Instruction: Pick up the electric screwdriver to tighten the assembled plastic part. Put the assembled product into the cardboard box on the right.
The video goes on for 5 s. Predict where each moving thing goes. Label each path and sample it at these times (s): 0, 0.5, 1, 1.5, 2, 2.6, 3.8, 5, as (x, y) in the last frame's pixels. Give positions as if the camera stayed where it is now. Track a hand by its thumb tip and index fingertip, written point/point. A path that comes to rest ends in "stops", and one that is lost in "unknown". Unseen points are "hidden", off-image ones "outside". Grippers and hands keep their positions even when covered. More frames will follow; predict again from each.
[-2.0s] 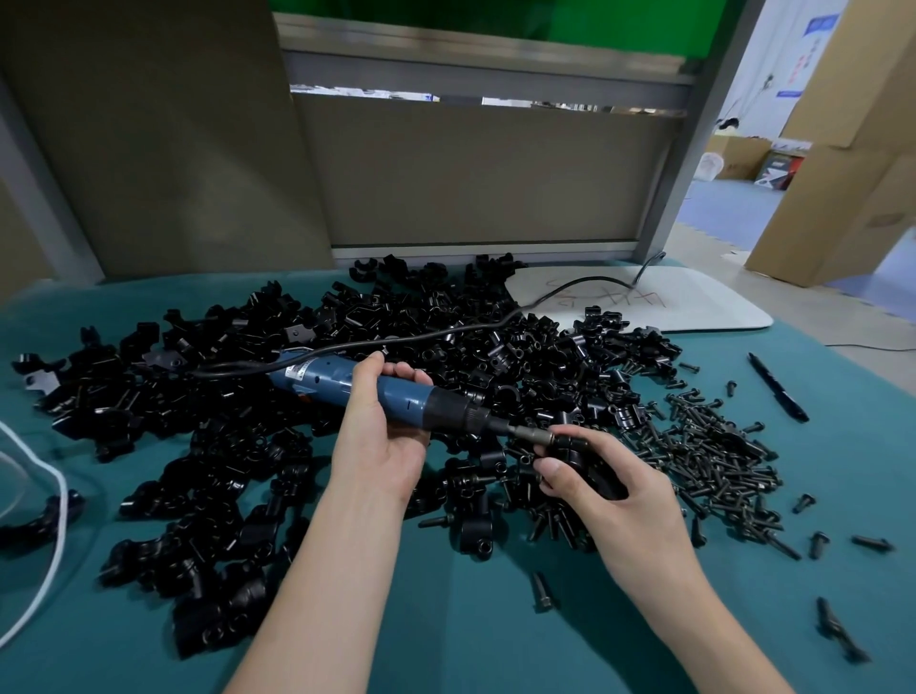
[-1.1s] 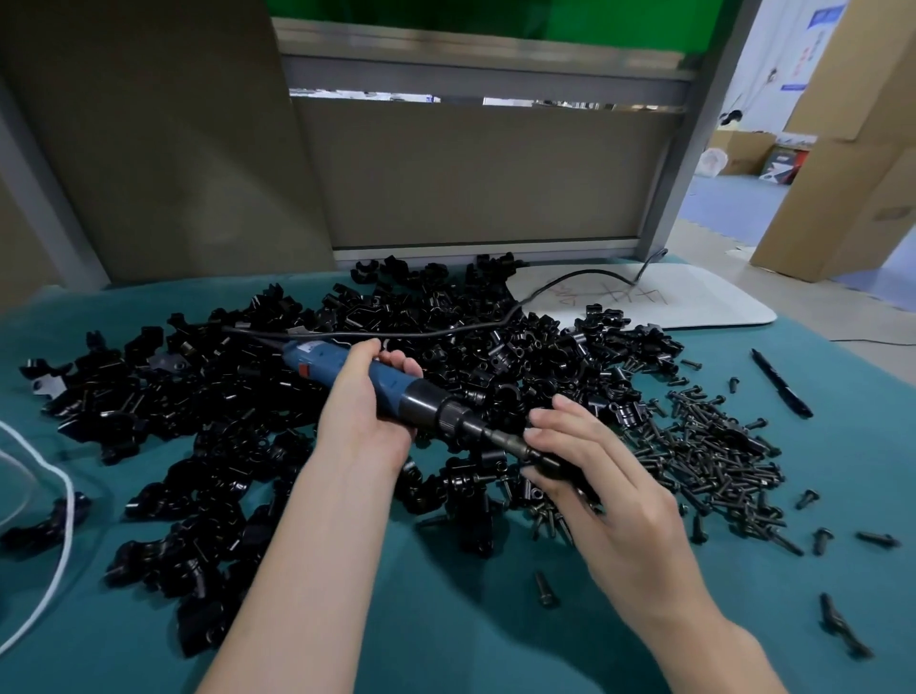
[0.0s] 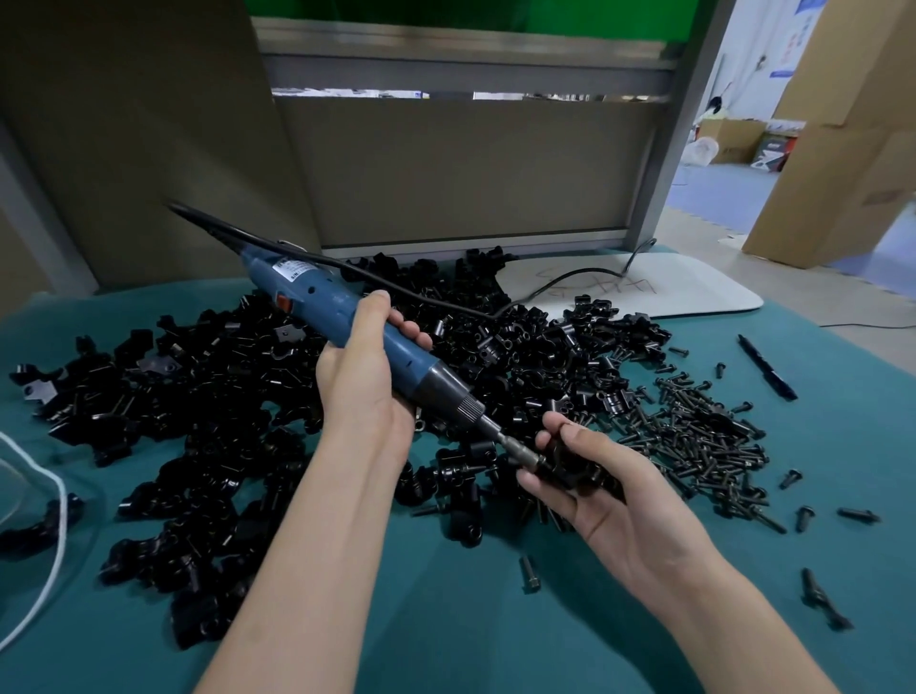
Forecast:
blue electric screwdriver: (375, 343) (377, 350) (379, 355) (385, 358) (386, 368) (387, 374) (345, 436) (345, 436)
assembled black plastic clamp: (575, 461) (571, 464) (570, 467) (573, 468) (569, 465) (569, 465) (614, 439) (576, 392)
left hand: (397, 294)/(390, 312) (399, 305)/(392, 323) (404, 310)/(395, 325) (411, 317)/(400, 331) (412, 328)/(399, 340) (410, 336)/(398, 350) (592, 438)/(584, 414) (551, 388)/(571, 402)
right hand: (565, 436)/(535, 424) (559, 436)/(530, 422) (559, 434)/(527, 425) (561, 438)/(533, 433) (563, 435)/(537, 428) (559, 435)/(536, 430) (613, 421)/(580, 392) (604, 404)/(574, 384)

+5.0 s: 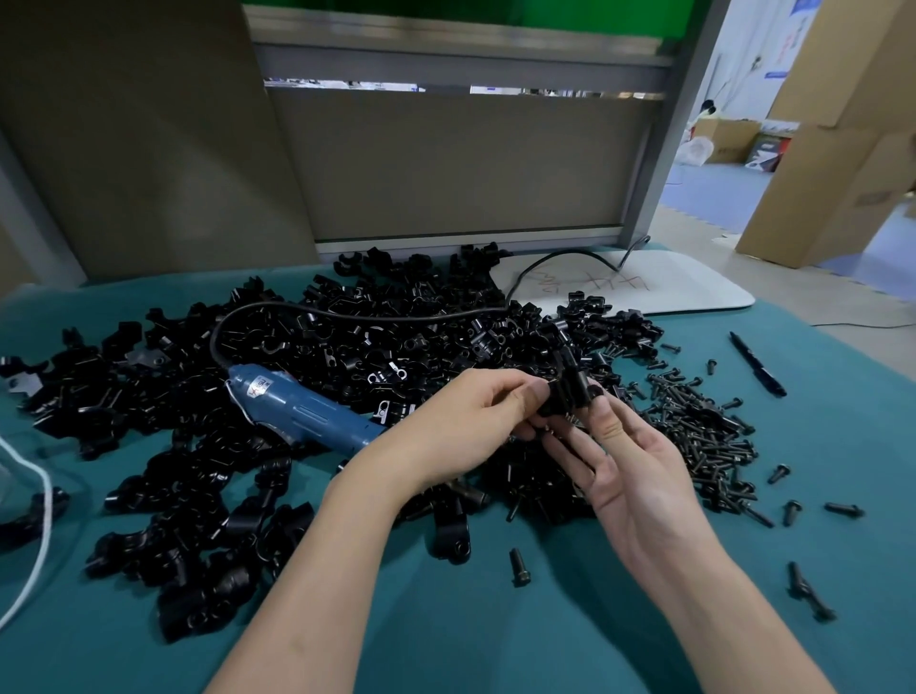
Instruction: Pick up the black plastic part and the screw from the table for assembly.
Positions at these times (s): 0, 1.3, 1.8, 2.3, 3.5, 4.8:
assembled black plastic clamp: (568, 386) (561, 402) (601, 434) (832, 655) hidden hidden
black plastic clamp half: hidden hidden hidden hidden (303, 506) (256, 479)
left hand: (543, 382)/(563, 397) (532, 392)/(555, 351) (591, 412)/(588, 409) (805, 644)/(807, 635) (333, 505)/(301, 458) (274, 474)/(272, 432)
right hand: (595, 398)/(566, 379) (573, 414)/(574, 366) (619, 418)/(580, 401) (829, 609)/(814, 592) (496, 456)/(518, 410) (515, 451)/(504, 422)

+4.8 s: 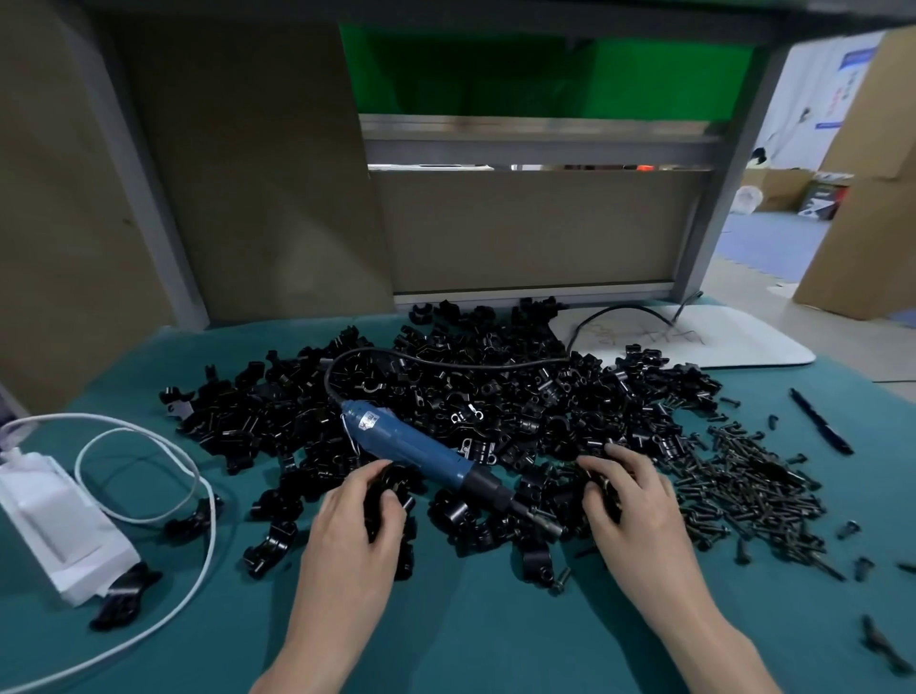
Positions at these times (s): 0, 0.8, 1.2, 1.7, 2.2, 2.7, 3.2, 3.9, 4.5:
black plastic clamp half: (384, 497) (360, 477) (360, 478) (347, 475) (356, 467) (468, 510) (471, 518) (484, 524) (500, 522)
black plastic clamp half: hidden hidden hidden (479, 409) (536, 391) (549, 501) (500, 516) (503, 514) (516, 516)
left hand: (393, 494)/(393, 459) (360, 477)/(367, 455) (360, 478)/(367, 456) (351, 471)/(356, 453) (368, 481)/(364, 450) (474, 531)/(475, 492) (476, 531)/(480, 482) (497, 553)/(493, 507) (508, 566)/(486, 489)
right hand: (588, 489)/(576, 463) (622, 463)/(597, 444) (629, 471)/(602, 442) (471, 412)/(465, 388) (534, 393)/(530, 388) (524, 525)/(524, 492) (506, 514)/(488, 480) (507, 523)/(495, 475) (517, 504)/(495, 478)

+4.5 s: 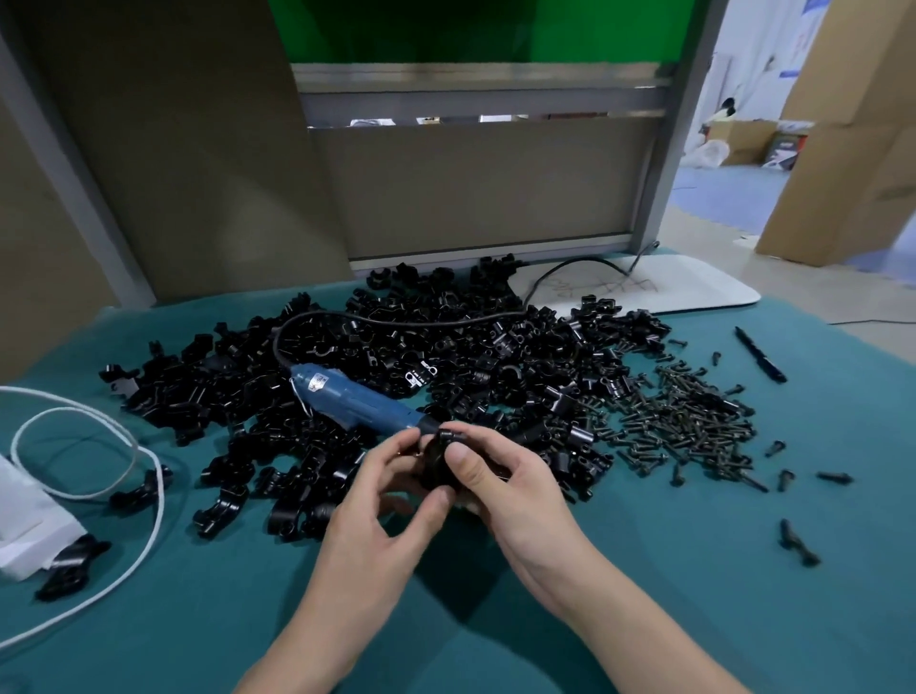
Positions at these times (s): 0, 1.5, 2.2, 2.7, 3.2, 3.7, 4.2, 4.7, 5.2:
black plastic clamp half: (435, 459) (586, 409) (467, 480) (465, 488) (464, 486) (462, 488) (463, 490) (461, 494) (455, 502)
black plastic clamp half: (452, 454) (600, 410) (490, 474) (488, 483) (487, 482) (485, 484) (486, 484) (484, 488) (479, 496)
dark metal screw: hidden (534, 413) (442, 462) (444, 467) (442, 465) (445, 467) (448, 471) (447, 467) (446, 480)
left hand: (446, 501)/(425, 432) (525, 421)/(534, 418) (432, 469)/(436, 453) (442, 475)/(445, 461) (445, 473)/(439, 457) (437, 467)/(443, 468) (438, 472)/(442, 480) (444, 471)/(445, 462) (425, 466)/(429, 506)
right hand: (449, 440)/(432, 420) (612, 394)/(580, 388) (461, 475)/(452, 451) (453, 484)/(444, 461) (453, 486)/(444, 460) (449, 483)/(443, 458) (447, 480)/(443, 461) (460, 474)/(444, 450) (450, 497)/(434, 476)

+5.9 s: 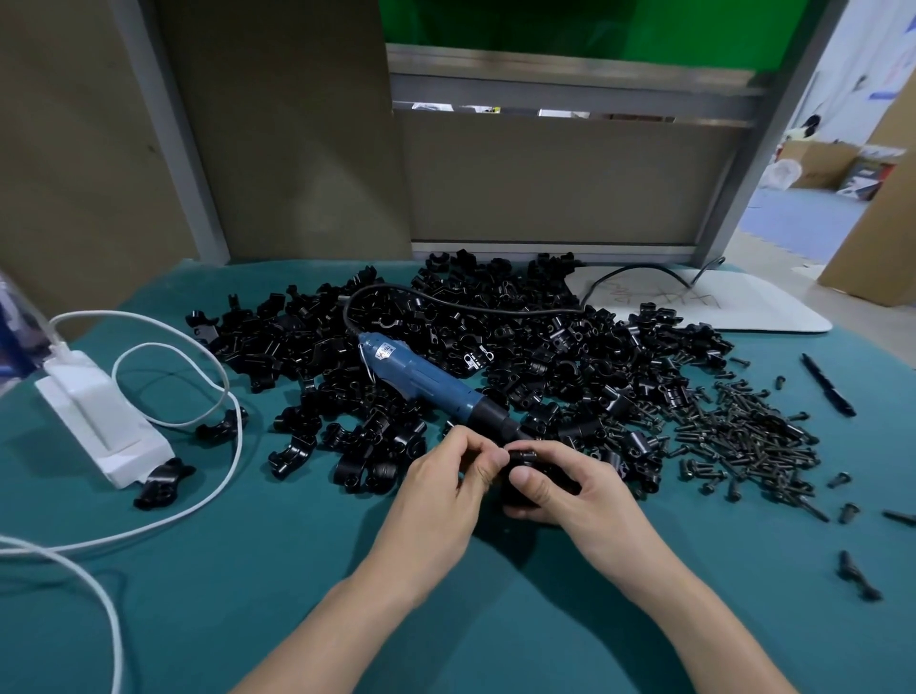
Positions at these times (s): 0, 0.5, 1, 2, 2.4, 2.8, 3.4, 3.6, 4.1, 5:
black plastic clamp half: (521, 478) (521, 478) (525, 476) (794, 447) (629, 419) (543, 452) (538, 459) stops
black plastic clamp half: (544, 475) (544, 476) (548, 474) (802, 463) (644, 428) (559, 459) (552, 464) stops
dark metal screw: hidden hidden hidden hidden (570, 408) (520, 447) (517, 458) stops
left hand: (502, 446)/(502, 461) (507, 442)/(507, 461) (501, 449)/(499, 476) (673, 439)/(690, 420) (570, 419)/(582, 401) (513, 452)/(522, 437) (527, 463)/(523, 470) (528, 463)/(531, 442) (525, 462)/(524, 470) (524, 459)/(523, 462)
right hand: (517, 469)/(501, 449) (511, 468)/(498, 444) (509, 473)/(498, 446) (838, 433)/(814, 417) (654, 402)/(614, 391) (559, 431)/(528, 421) (546, 435)/(523, 422) (554, 430)/(529, 418) (547, 436)/(525, 422) (548, 437)/(522, 428)

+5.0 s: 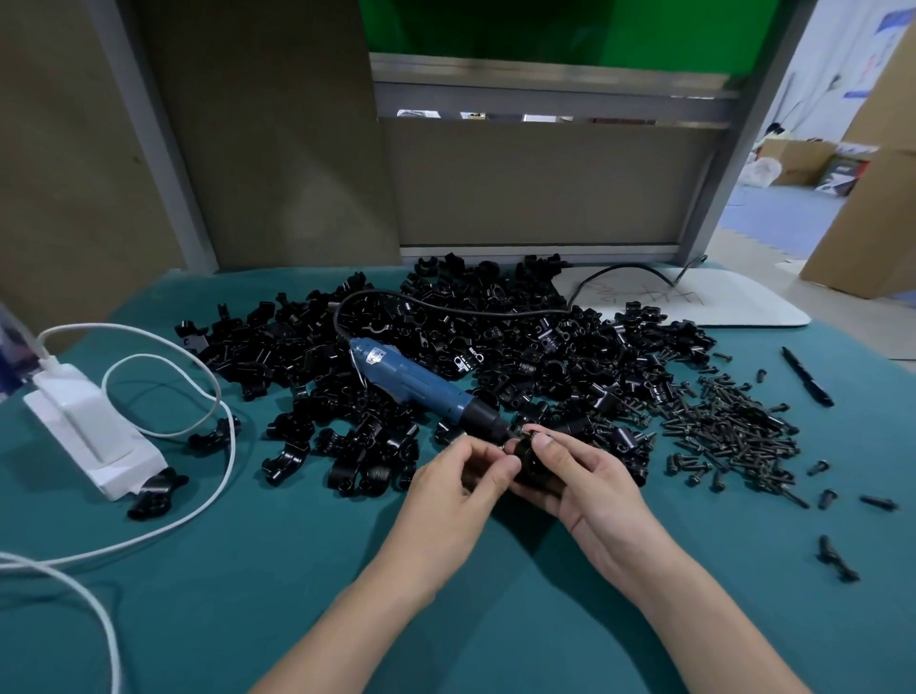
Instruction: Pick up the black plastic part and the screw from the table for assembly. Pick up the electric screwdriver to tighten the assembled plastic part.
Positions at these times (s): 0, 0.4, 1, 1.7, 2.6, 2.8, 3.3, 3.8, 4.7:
blue electric screwdriver: (434, 393) (434, 393) (434, 393) (434, 393) (434, 393) (434, 393) (434, 393) (437, 393) (408, 344)
black plastic clamp half: (530, 458) (535, 467) (534, 467) (536, 468) (535, 466) (537, 465) (531, 474) (596, 427) (567, 417)
black plastic clamp half: (545, 464) (551, 470) (552, 465) (552, 470) (553, 465) (560, 466) (550, 472) (610, 432) (590, 422)
dark metal screw: (511, 454) (517, 463) (514, 480) (515, 472) (512, 473) (501, 473) hidden hidden hidden
left hand: (515, 457)/(513, 460) (521, 473)/(525, 475) (521, 486)/(520, 483) (521, 480)/(522, 471) (524, 486)/(520, 482) (516, 480)/(509, 502) (517, 494)/(510, 483) (445, 360)/(394, 377) (409, 296)/(410, 312)
right hand: (537, 435)/(512, 427) (530, 445)/(509, 436) (530, 444)/(513, 431) (533, 444)/(512, 436) (528, 447)/(515, 431) (521, 462)/(511, 435) (524, 458)/(508, 445) (613, 409)/(594, 397) (569, 407)/(562, 394)

